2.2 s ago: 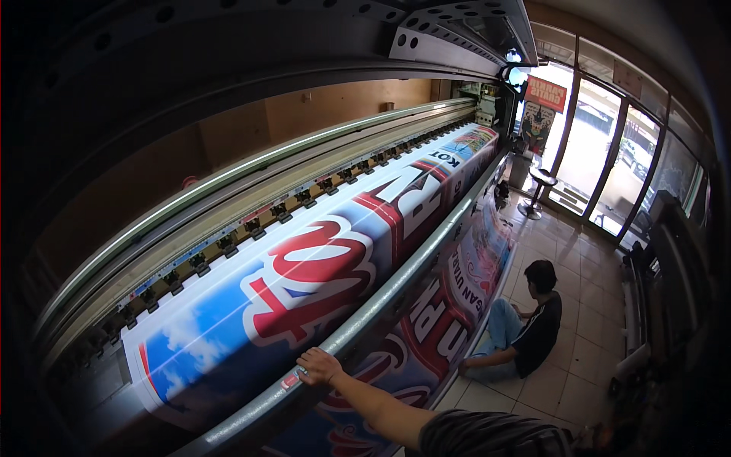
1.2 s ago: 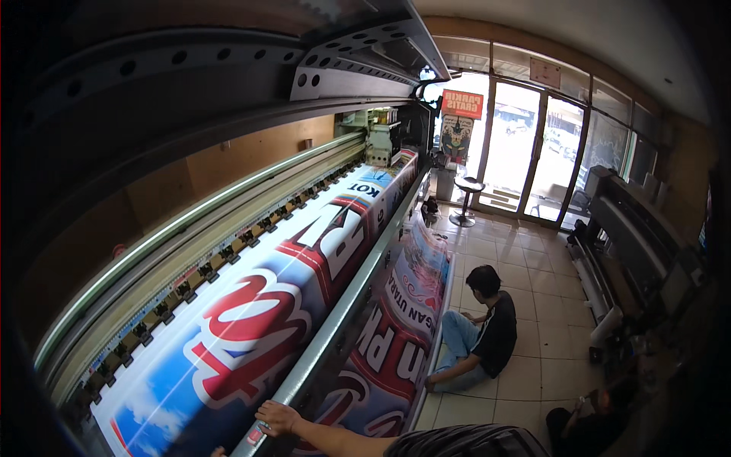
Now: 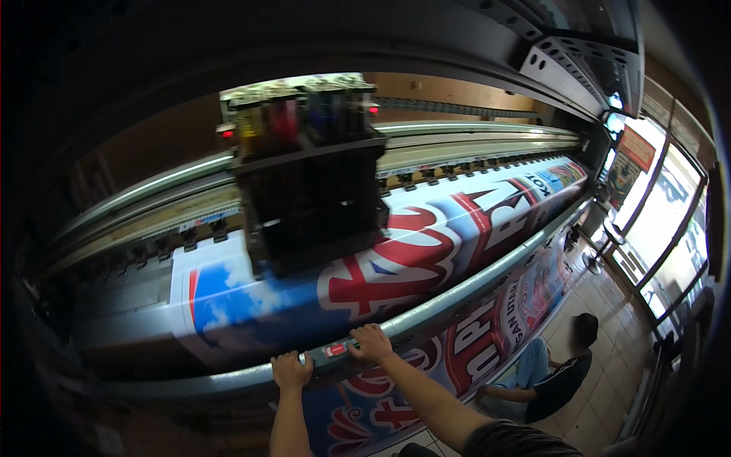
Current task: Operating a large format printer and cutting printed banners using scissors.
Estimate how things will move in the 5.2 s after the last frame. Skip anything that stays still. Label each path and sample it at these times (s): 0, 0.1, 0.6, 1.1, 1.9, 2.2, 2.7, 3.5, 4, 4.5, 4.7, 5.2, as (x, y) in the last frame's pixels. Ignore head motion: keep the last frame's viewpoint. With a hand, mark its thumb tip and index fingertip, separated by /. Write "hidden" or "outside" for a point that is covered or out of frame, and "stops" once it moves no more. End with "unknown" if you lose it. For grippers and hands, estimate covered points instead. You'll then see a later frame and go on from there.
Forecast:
right hand: (349, 346)/(354, 337) (353, 345)/(357, 337) (369, 336)/(374, 329) stops

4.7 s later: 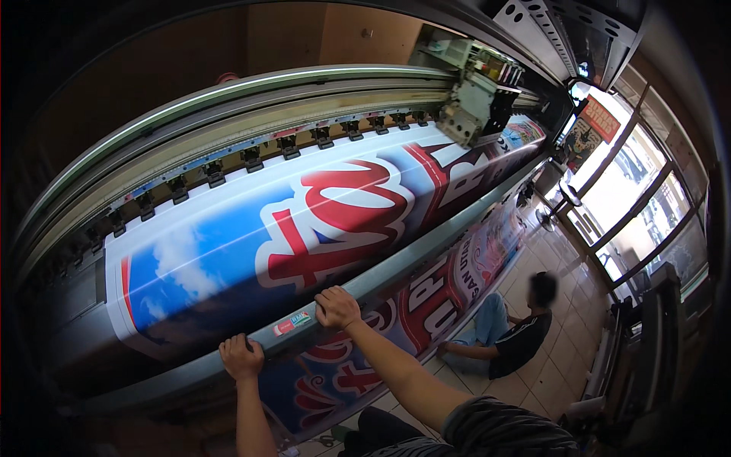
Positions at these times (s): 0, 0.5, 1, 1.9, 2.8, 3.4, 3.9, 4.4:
left hand: (249, 340)/(245, 338) (259, 342)/(245, 333) (256, 342)/(239, 338) (250, 342)/(236, 344) (248, 341)/(234, 342) (241, 343)/(231, 347) stops
right hand: (318, 306)/(320, 300) (317, 305)/(320, 300) (320, 302)/(319, 294) (311, 312)/(316, 301) (309, 312)/(316, 304) (305, 315)/(310, 302) stops

